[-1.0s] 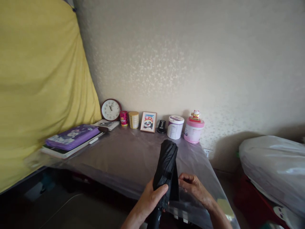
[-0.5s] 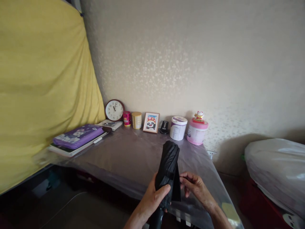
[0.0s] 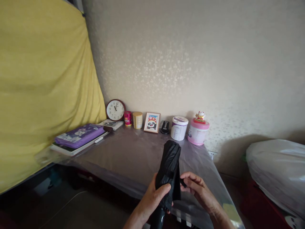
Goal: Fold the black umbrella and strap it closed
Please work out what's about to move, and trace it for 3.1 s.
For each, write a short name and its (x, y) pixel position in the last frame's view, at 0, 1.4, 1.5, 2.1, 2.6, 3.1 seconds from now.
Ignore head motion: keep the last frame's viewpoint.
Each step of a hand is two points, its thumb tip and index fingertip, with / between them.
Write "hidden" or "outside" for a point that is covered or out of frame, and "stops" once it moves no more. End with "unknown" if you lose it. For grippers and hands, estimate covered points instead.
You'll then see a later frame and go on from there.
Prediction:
left hand: (169, 184)/(167, 178) (172, 184)/(168, 173) (172, 185)/(168, 174) (172, 189)/(171, 173) (173, 189)/(169, 174) (174, 187)/(172, 178)
right hand: (185, 180)/(181, 178) (183, 178)/(180, 180) (181, 181)/(178, 183) (176, 181)/(172, 182) (176, 179)/(172, 179) (179, 174)/(183, 165)

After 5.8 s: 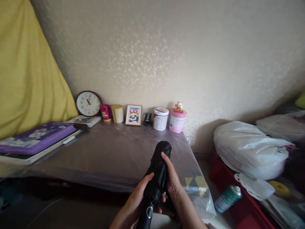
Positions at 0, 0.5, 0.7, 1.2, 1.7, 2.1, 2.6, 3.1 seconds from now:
black folding umbrella: (157, 177) (154, 173) (155, 172) (161, 167) (157, 165) (158, 166) (157, 166) (159, 165)
right hand: (165, 152)/(156, 157) (163, 159)/(157, 159) (163, 160)/(158, 162) (167, 157)/(166, 156) (165, 164)/(166, 155) (173, 167)/(174, 152) (172, 167)/(175, 152) (180, 155)/(183, 150)

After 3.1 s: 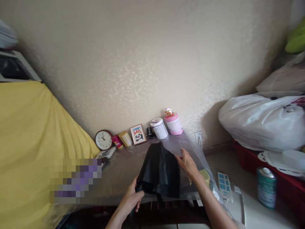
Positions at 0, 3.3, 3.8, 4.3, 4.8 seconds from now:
black folding umbrella: (159, 170) (163, 171) (164, 169) (167, 172) (162, 174)
left hand: (145, 190)/(142, 177) (150, 189)/(152, 187) (153, 189)/(154, 179) (153, 191)/(154, 179) (150, 195)/(152, 180)
right hand: (176, 156)/(179, 149) (188, 168)/(186, 170) unknown

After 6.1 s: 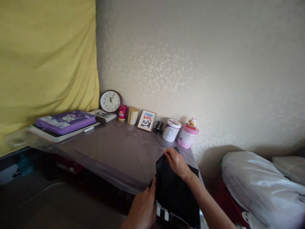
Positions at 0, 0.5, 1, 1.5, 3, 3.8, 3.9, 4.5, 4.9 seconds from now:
black folding umbrella: (174, 189) (171, 188) (172, 187) (172, 183) (173, 187) (173, 186) (172, 186) (169, 187) (169, 187)
left hand: (153, 203)/(155, 177) (154, 206)/(154, 180) (155, 207)/(164, 183) (155, 208)/(160, 182) (157, 206)/(159, 181) stops
right hand: (167, 153)/(164, 155) (159, 159)/(157, 160) (158, 161)/(157, 162) (160, 176)/(156, 175) (205, 186)/(198, 178) (191, 177)/(186, 174) (184, 170)/(180, 167) (165, 160)/(162, 159) (163, 161)/(160, 160)

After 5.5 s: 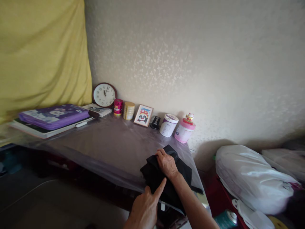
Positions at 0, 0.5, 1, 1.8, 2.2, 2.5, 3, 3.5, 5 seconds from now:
black folding umbrella: (167, 181) (166, 180) (166, 177) (167, 174) (167, 176) (167, 177) (168, 178) (166, 177) (163, 178)
left hand: (148, 201)/(164, 179) (152, 198)/(159, 177) (153, 198)/(156, 176) (153, 200)/(156, 184) (154, 197)/(154, 177) (154, 196)/(154, 177) (154, 196)/(154, 176) (154, 195)/(153, 176) (146, 198)/(159, 176)
right hand: (159, 155)/(156, 155) (159, 155)/(156, 155) (163, 168)/(159, 166) (146, 176)/(143, 178) (178, 156)/(174, 152) (194, 173)/(188, 167) (193, 185)/(186, 176) (176, 163)/(171, 160) (157, 155)/(154, 154)

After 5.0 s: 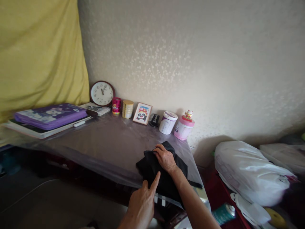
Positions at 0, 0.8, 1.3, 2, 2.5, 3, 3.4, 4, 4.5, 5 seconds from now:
left hand: (146, 195)/(159, 173) (150, 192)/(153, 173) (151, 192)/(153, 173) (151, 191)/(153, 176) (151, 186)/(149, 171) (152, 184)/(150, 171) (152, 183)/(151, 172) (152, 182)/(151, 171) (150, 186)/(148, 171) (151, 187)/(146, 166)
right hand: (156, 152)/(153, 151) (161, 159)/(157, 159) (165, 149)/(162, 146) (147, 168)/(142, 173) (191, 172)/(185, 165) (187, 173)/(178, 164) (184, 168)/(179, 159) (183, 163)/(179, 159) (160, 148)/(157, 146) (154, 150)/(152, 148)

